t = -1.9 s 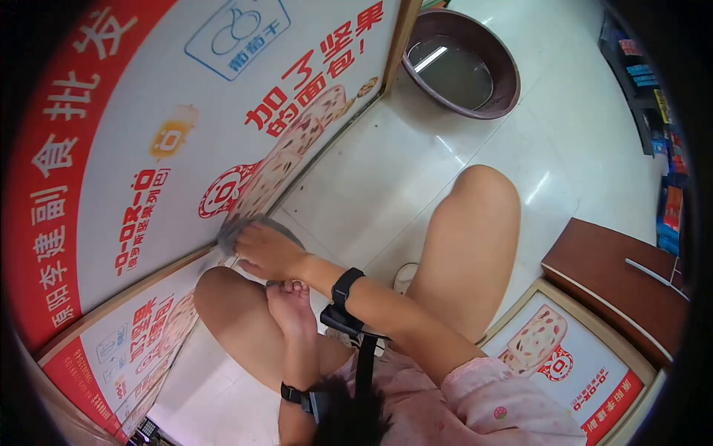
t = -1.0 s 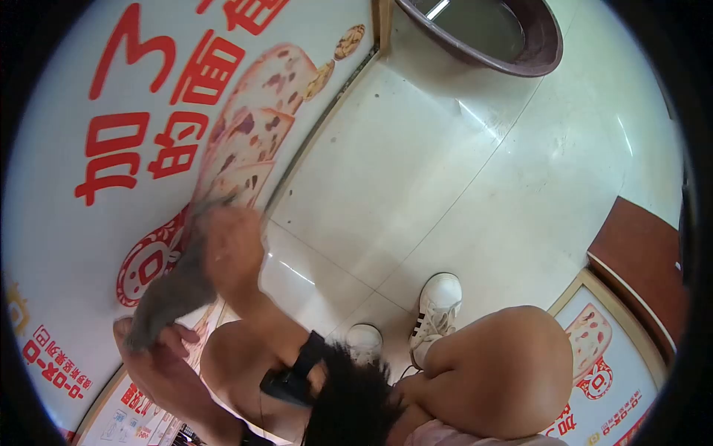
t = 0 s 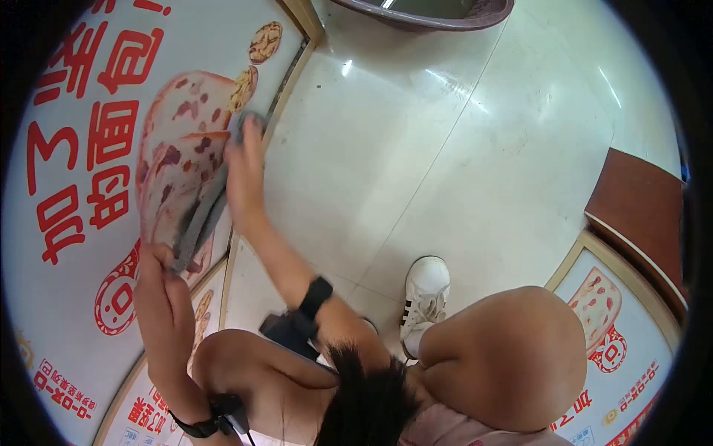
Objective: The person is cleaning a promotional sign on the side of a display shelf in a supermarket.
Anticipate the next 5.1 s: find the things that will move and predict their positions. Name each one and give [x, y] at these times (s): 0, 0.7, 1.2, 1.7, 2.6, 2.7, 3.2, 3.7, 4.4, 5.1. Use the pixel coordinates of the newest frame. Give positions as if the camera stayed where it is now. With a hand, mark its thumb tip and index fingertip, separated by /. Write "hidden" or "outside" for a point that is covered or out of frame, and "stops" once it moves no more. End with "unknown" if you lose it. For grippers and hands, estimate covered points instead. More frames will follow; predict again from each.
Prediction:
gray cleaning cloth: [209, 206] [229, 158] [222, 151] [230, 123] [266, 61] [201, 21] [217, 43] [200, 54] [225, 35] [251, 65]
left hand: [165, 275]/[168, 251] [179, 218]/[179, 200] [177, 206]/[179, 193] [204, 135]/[205, 120] [192, 149]/[177, 121] [151, 177]/[127, 149] [186, 129]/[194, 90] [190, 120]/[190, 80] [232, 96]/[234, 51] [251, 122]/[256, 84]
right hand: [221, 175]/[241, 142] [247, 114]/[267, 91] [246, 84]/[269, 64] [263, 77]/[262, 65] [170, 51]/outside [90, 57]/outside [216, 65]/[235, 27] [205, 66]/[224, 40] [242, 51]/[272, 29] [268, 68]/[287, 56]

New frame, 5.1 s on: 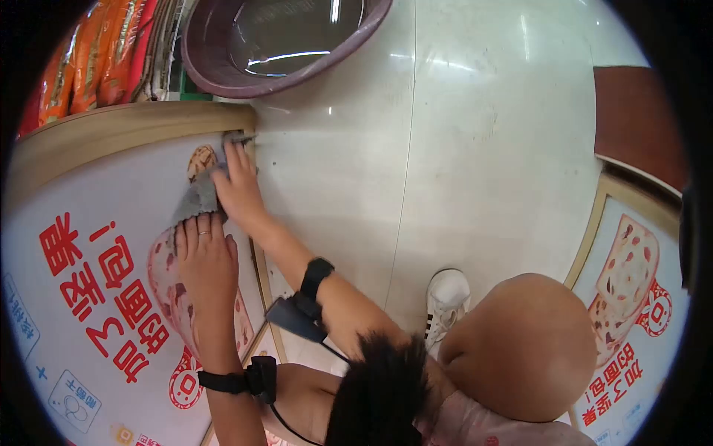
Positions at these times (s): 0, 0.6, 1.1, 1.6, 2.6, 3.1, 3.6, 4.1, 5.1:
gray cleaning cloth: [204, 192] [139, 218] [147, 229] hidden [138, 406] outside [126, 408] [214, 316] [225, 276]
left hand: [225, 239]/[214, 209] [163, 307]/[131, 288] [177, 279]/[155, 258] [109, 386]/[73, 387] [195, 393]/[181, 387] outside [146, 423]/[120, 429] [239, 344]/[223, 327] [247, 315]/[232, 293]
right hand: [218, 185]/[232, 159] [112, 284]/[100, 224] [158, 212]/[157, 171] unknown

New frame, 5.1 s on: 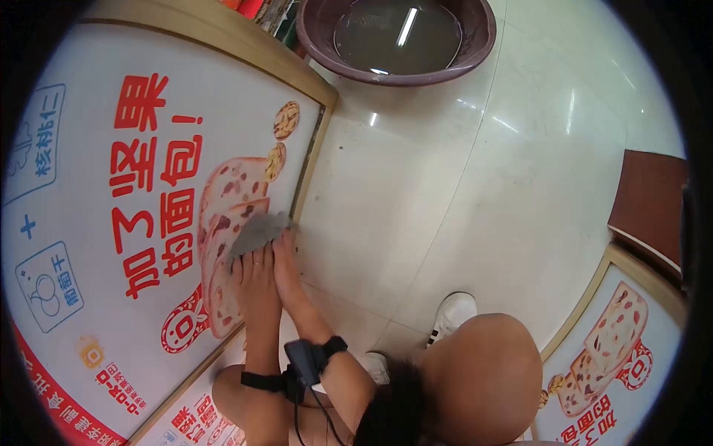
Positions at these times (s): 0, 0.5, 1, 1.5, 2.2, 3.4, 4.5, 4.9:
gray cleaning cloth: [258, 231] [257, 189] [261, 217] [253, 234] [256, 275] [255, 307] [255, 307] [263, 307]
left hand: [267, 277]/[260, 250] [273, 234]/[262, 210] [276, 255]/[264, 235] [271, 281]/[257, 262] [275, 314]/[261, 298] [261, 330]/[251, 325] [252, 316]/[253, 325] [256, 317]/[256, 325]
right hand: [271, 245]/[272, 227] [279, 195]/[289, 174] [275, 220]/[283, 202] [267, 230]/[278, 210] [257, 250]/[272, 233] [261, 303]/[271, 292] [266, 301]/[265, 299] [275, 298]/[279, 298]

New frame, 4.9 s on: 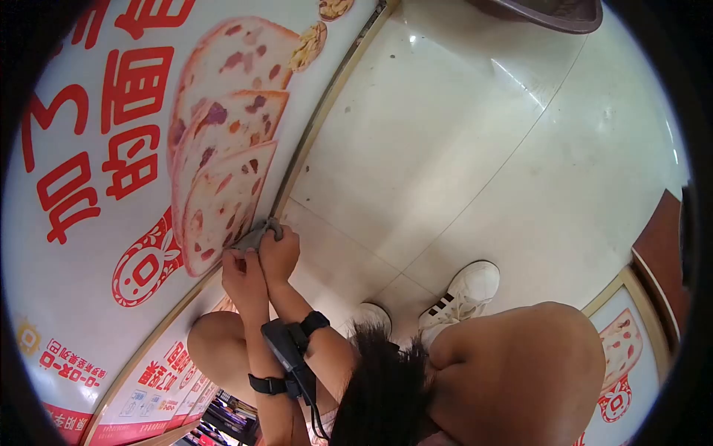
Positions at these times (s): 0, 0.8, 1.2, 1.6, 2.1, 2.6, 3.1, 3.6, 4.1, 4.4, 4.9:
gray cleaning cloth: [256, 236] [257, 238] [260, 236] [261, 230] [261, 201] [230, 215] [277, 98] hidden [295, 2] outside [285, 2]
left hand: [247, 250]/[245, 260] [254, 251]/[253, 261] [252, 246]/[252, 256] [250, 245]/[249, 256] [253, 234]/[249, 245] [225, 249]/[221, 246] [270, 138]/[259, 141] [135, 68]/[138, 79] [240, 78]/[238, 76] [140, 65]/[149, 59] [244, 32]/[231, 59]
right hand: [273, 227]/[278, 227] [271, 231]/[262, 220] [276, 226]/[268, 212] [277, 216]/[271, 196] [278, 173]/[292, 143] [238, 213]/[246, 192] [295, 82]/[308, 66] unknown

